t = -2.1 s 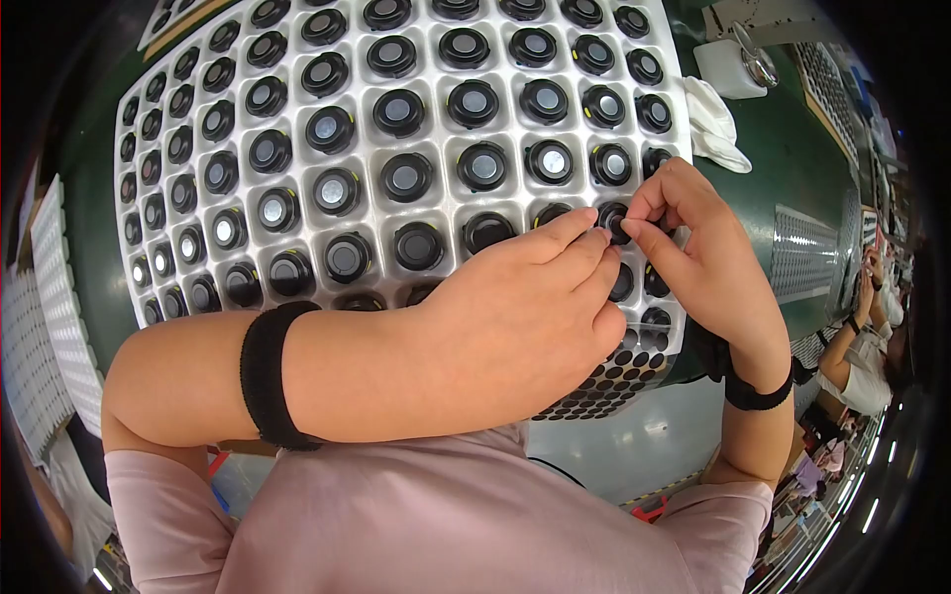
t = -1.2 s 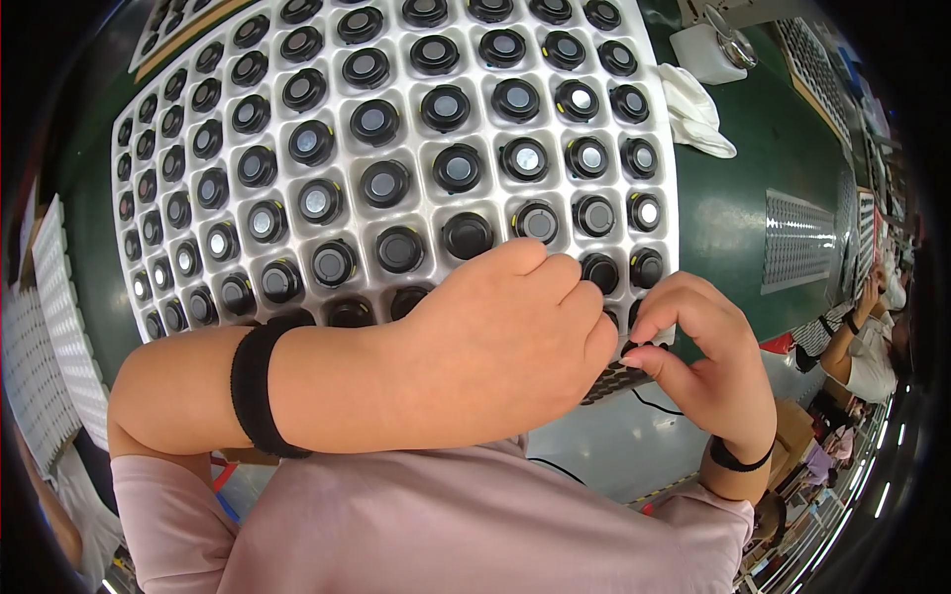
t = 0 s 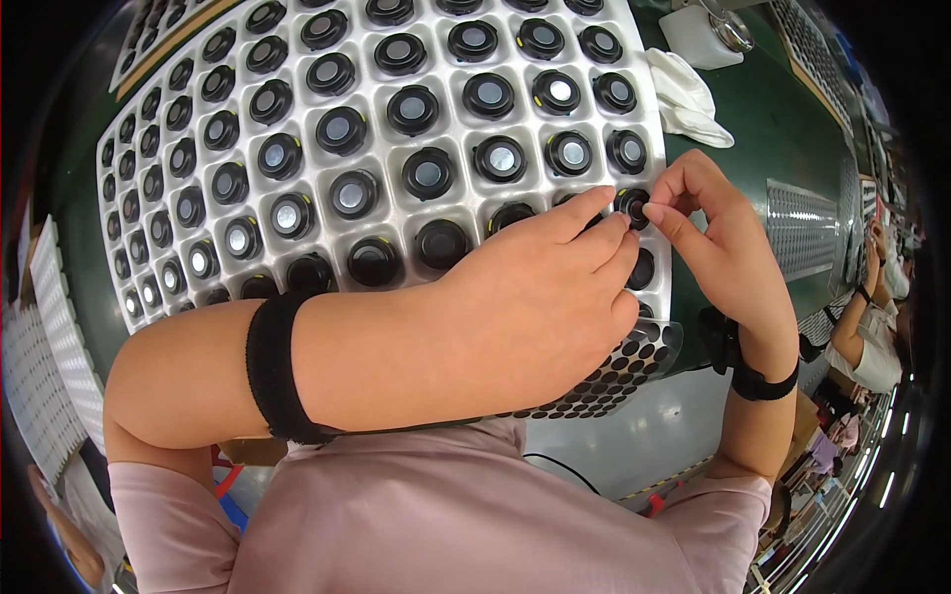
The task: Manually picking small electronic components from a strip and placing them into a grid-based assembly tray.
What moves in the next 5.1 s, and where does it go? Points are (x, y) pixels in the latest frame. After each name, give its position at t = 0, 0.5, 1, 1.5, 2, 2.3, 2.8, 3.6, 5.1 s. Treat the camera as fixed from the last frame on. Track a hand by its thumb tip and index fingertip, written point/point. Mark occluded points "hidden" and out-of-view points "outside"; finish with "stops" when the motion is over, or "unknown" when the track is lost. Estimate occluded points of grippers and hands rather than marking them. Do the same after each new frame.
clear sheet of black round stickers: (612, 371) (633, 373) (629, 367) (611, 360) (592, 356) (614, 353) (604, 438) (280, 519) (199, 439)
black round sticker: (637, 209) (660, 214) (644, 218) (644, 218) (644, 218) (644, 218) hidden hidden hidden
left hand: (595, 333)/(600, 289) (611, 335)/(617, 288) (605, 332)/(607, 282) (580, 328)/(570, 289) (567, 318)/(555, 284) (611, 305)/(598, 262) (600, 425)/(572, 387) (249, 504)/(219, 492) (191, 418)/(176, 395)
right hand: (655, 213)/(666, 210) (667, 212)/(678, 207) (686, 232)/(677, 205) (667, 250)/(650, 209) (654, 251)/(632, 213) (669, 246)/(637, 216) (715, 226)/(687, 196) (302, 494)/(252, 489) (171, 304)/(164, 299)

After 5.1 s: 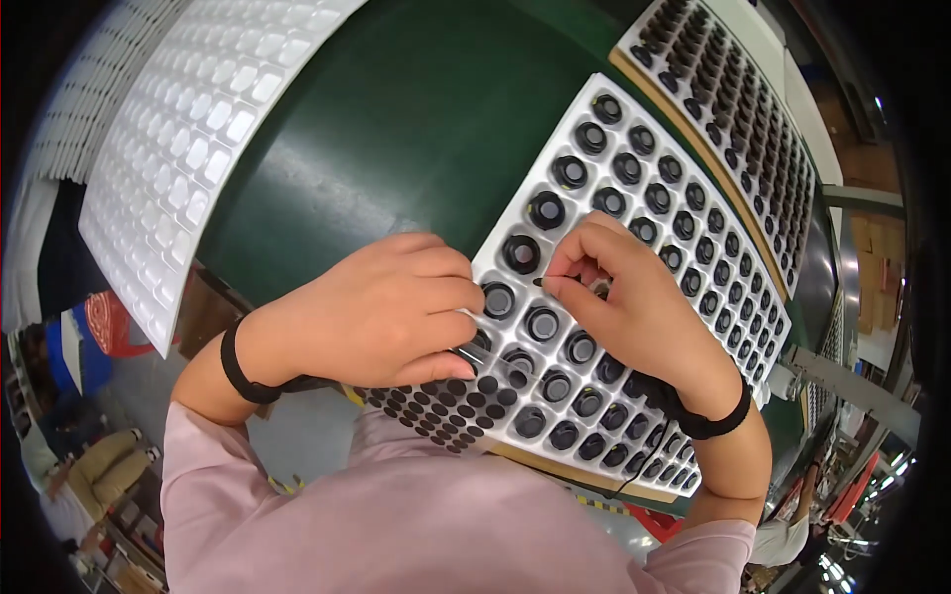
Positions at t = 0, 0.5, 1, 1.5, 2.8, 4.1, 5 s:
clear sheet of black round stickers: (453, 404) (467, 399) (471, 401) (474, 402) (550, 381) (508, 417) (505, 420)
black round sticker: (539, 282) (523, 254) stops
black round sticker: hidden hidden hidden hidden (583, 365) (569, 285) (570, 281)
left hand: (462, 380)/(446, 337) (478, 384)/(447, 332) (475, 383)/(451, 333) (481, 382)/(456, 335) (520, 365)/(496, 343) (512, 391)/(507, 351) (515, 389)/(508, 348)
right hand: (556, 285)/(561, 278) (547, 260)/(550, 255) (545, 258)/(550, 254) (546, 255)/(551, 251) (569, 391)/(600, 364) (586, 291)/(589, 287) (596, 281)/(603, 278)

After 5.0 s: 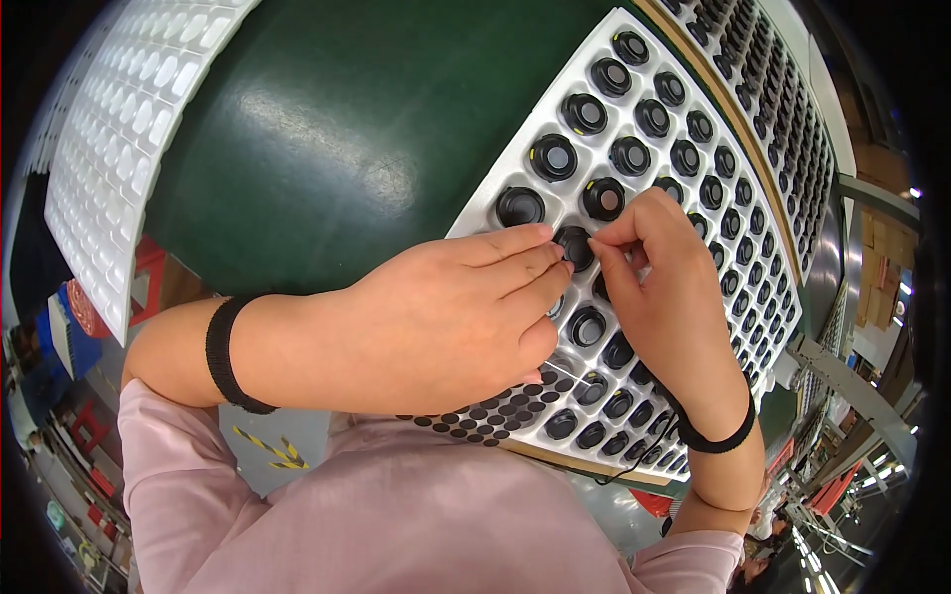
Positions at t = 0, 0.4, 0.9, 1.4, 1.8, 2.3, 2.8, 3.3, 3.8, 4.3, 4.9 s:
clear sheet of black round stickers: (493, 411) (548, 431) (555, 458) (572, 501) (577, 503) (567, 503) (527, 436) (514, 453) (562, 537) outside (591, 568)
black round sticker: hidden hidden hidden hidden (597, 491) (611, 481) (595, 426) (649, 417) (628, 542) outside hidden
left hand: (505, 372)/(498, 326) (496, 429)/(498, 374) (542, 480)/(566, 424) (554, 497)/(561, 486) (568, 497)/(570, 483) (573, 493)/(567, 469) (517, 415)/(527, 364) (468, 446)/(504, 375) (520, 586)/(564, 522) outside/(650, 567) (616, 562)/(680, 493)
right hand: (607, 247)/(616, 244) (569, 424)/(579, 391) (581, 465)/(607, 430) (577, 500)/(605, 500) (587, 496)/(621, 487) (598, 481)/(629, 482) (601, 440)/(635, 438) (645, 428)/(668, 419) (563, 578)/(683, 518) outside outside/(651, 578)

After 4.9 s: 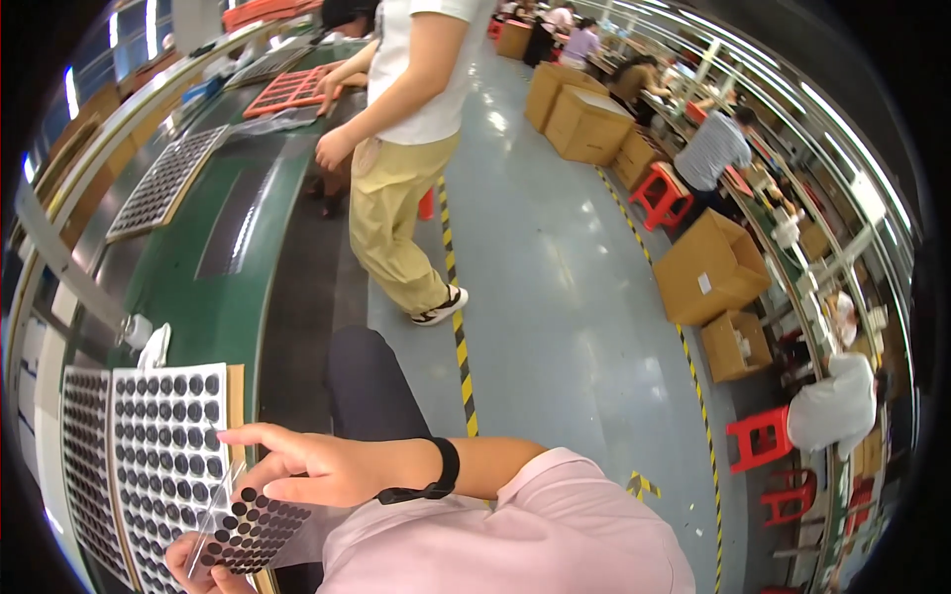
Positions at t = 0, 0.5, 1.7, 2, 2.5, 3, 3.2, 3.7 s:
clear sheet of black round stickers: (253, 527) (205, 576) outside outside (233, 591) stops
left hand: (212, 569)/(178, 533) outside outside (233, 593)/outside (239, 589)/outside (246, 589)/outside stops
right hand: (271, 492)/(219, 429) (191, 543)/(141, 510) (186, 569)/(177, 567) (193, 566)/(188, 564) (198, 562)/(194, 562) (197, 565)/(193, 561) (198, 564)/(193, 561) (191, 558)/(183, 556)

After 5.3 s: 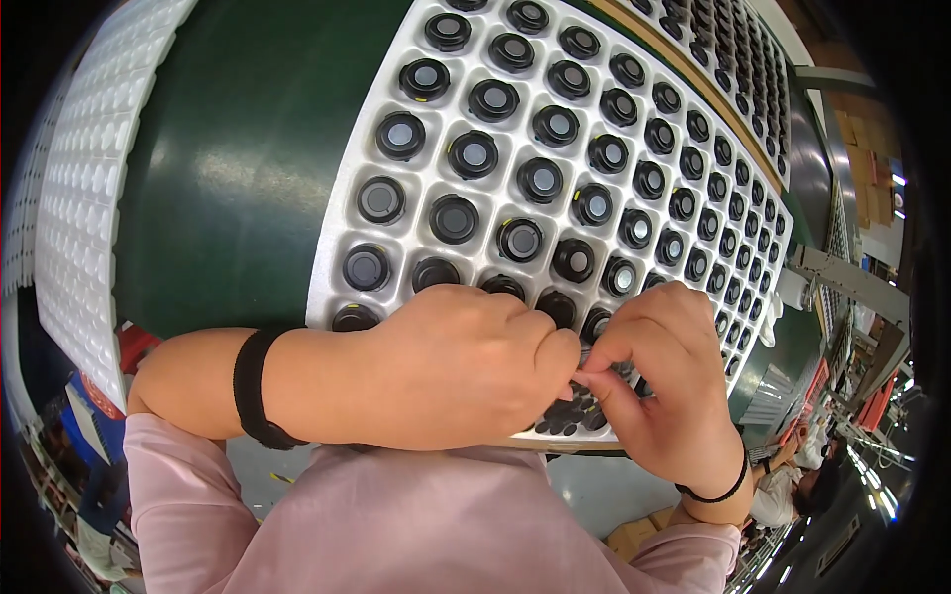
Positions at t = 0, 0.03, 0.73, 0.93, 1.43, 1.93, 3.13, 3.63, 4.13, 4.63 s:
clear sheet of black round stickers: (565, 413) (565, 412) (578, 410) (573, 409) (573, 409) (578, 406) (581, 455) (571, 437) (574, 435) (596, 431)
black round sticker: (580, 373) (577, 372) (592, 271) (581, 261) (576, 261) stops
black round sticker: hidden hidden hidden hidden hidden hidden (646, 332) (624, 277) stops
left hand: (549, 393)/(535, 354) (549, 394)/(535, 354) (530, 409)/(535, 356) (526, 397)/(523, 347) (528, 397)/(521, 347) (536, 394)/(528, 344) (556, 420)/(553, 379) (546, 390)/(547, 353) (553, 390)/(555, 350) (555, 404)/(565, 361)
right hand: (585, 377)/(598, 361) (585, 377)/(599, 362) (606, 283)/(616, 272) (599, 273)/(609, 264) (594, 266)/(604, 260) (605, 261)/(616, 256) (645, 332)/(671, 319) (632, 291)/(642, 283) (628, 286)/(641, 280) (621, 397)/(640, 373)

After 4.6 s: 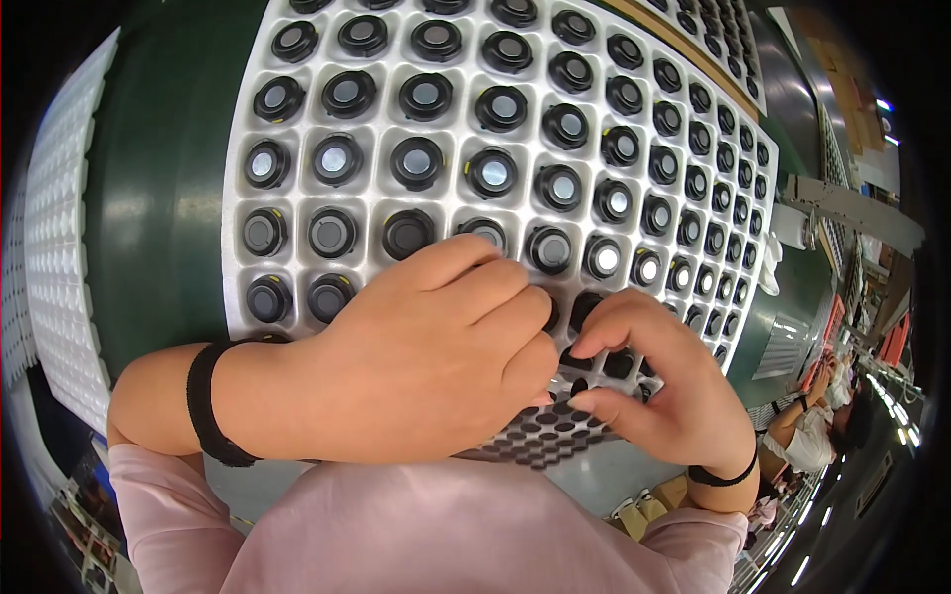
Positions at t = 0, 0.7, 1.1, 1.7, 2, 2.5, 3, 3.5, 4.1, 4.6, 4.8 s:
clear sheet of black round stickers: (550, 431) (579, 434) (586, 428) (585, 407) (583, 407) (601, 406) (601, 407) (519, 362) (483, 352) (545, 418) (585, 453)
black round sticker: hidden (611, 400) (639, 306) (607, 257) stops
black round sticker: hidden hidden hidden hidden hidden hidden hidden hidden (530, 287) (665, 319) (712, 332)
left hand: (503, 404)/(502, 356) (551, 414)/(529, 391) (549, 392)/(543, 356) (546, 380)/(544, 346) (548, 381)/(546, 346) (543, 391)/(541, 357) (575, 372)/(597, 346) (542, 314)/(533, 279) (503, 279)/(504, 258) (560, 362)/(562, 346) (573, 436)/(562, 394)
right hand: (578, 388)/(595, 360) (598, 400)/(625, 386) (635, 308)/(656, 294) (618, 259)/(629, 253) (616, 262)/(627, 255) (634, 368)/(650, 348) (629, 380)/(649, 363) (556, 316)/(561, 290) (535, 302)/(546, 282) (601, 406)/(625, 396) (701, 353)/(721, 345)

